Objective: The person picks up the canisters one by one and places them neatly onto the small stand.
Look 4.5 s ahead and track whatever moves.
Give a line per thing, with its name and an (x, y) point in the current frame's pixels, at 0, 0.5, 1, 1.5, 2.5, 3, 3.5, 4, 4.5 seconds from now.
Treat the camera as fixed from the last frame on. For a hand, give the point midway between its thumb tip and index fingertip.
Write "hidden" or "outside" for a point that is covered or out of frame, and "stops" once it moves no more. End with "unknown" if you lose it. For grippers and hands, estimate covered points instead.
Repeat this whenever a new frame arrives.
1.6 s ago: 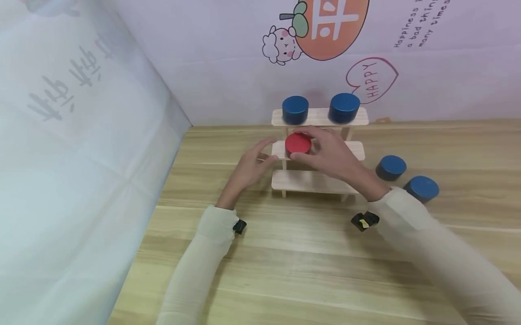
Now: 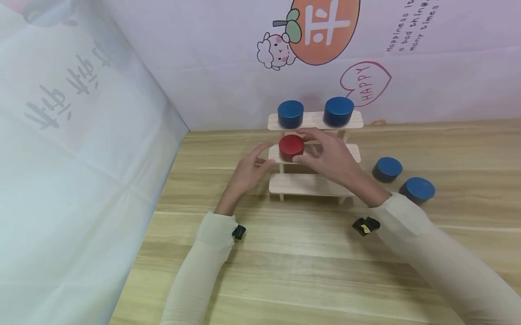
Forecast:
right hand: (300, 145) (313, 150) (326, 154) (342, 159) (365, 166) (376, 171) (382, 177) (397, 187) (412, 195)

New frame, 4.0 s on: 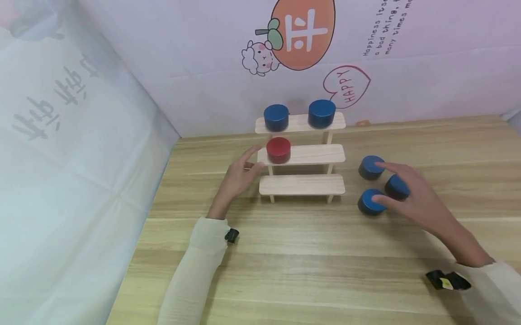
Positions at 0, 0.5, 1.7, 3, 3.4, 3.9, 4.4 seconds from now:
right hand: (379, 183) (393, 190) (397, 204) (373, 200) stops

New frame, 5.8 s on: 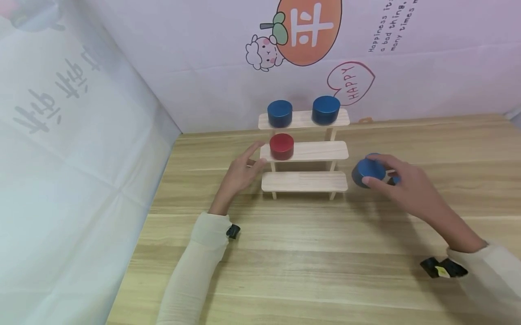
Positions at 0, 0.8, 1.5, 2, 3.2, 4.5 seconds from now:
blue round canister: (368, 173) (353, 160) (342, 152) (332, 148) (325, 146) (325, 145)
right hand: (371, 169) (355, 154) (342, 147) (333, 142) (327, 141) (335, 140)

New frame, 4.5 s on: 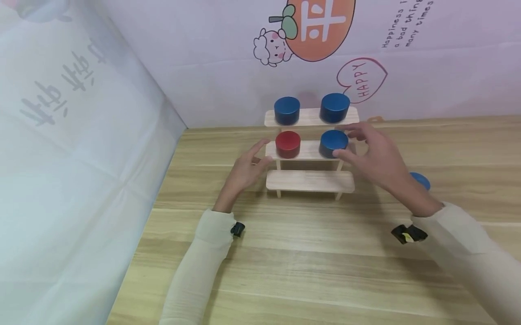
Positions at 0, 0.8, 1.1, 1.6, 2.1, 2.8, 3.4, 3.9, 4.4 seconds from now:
left hand: (276, 146) (276, 147) (276, 147) (276, 148) (277, 146) (275, 153) (274, 160) (275, 168) (275, 174)
right hand: (344, 139) (368, 142) (378, 146) (394, 159) (409, 165) (422, 174) (431, 180) (432, 186) (443, 188)

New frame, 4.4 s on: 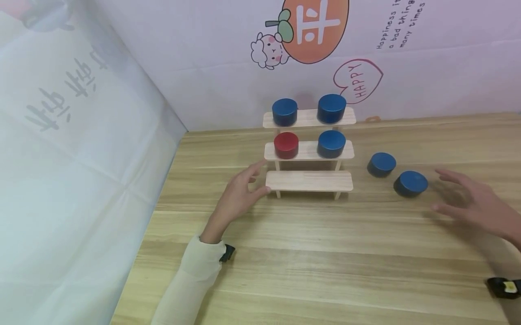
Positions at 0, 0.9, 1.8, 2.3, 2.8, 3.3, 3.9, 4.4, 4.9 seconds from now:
blue round canister: (411, 184) (411, 184) (411, 184) (408, 183) (411, 185) (415, 184) (410, 186) (402, 184) (379, 187)
right hand: (440, 186) (429, 178) (415, 179) (411, 179) (413, 180) (416, 178) (412, 181) (404, 180) (382, 182)

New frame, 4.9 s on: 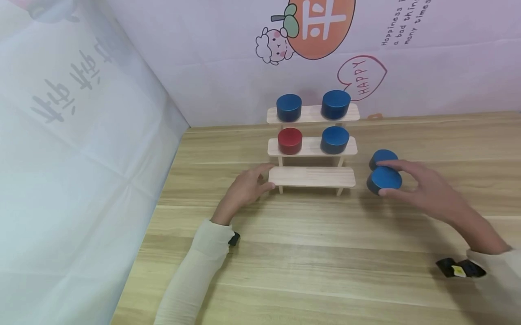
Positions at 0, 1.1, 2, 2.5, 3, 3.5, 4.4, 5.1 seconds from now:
blue round canister: (384, 181) (341, 186) (311, 184) (297, 174) (293, 174) stops
right hand: (384, 179) (341, 185) (315, 183) (298, 175) (295, 173) (293, 171) (293, 170) (300, 172)

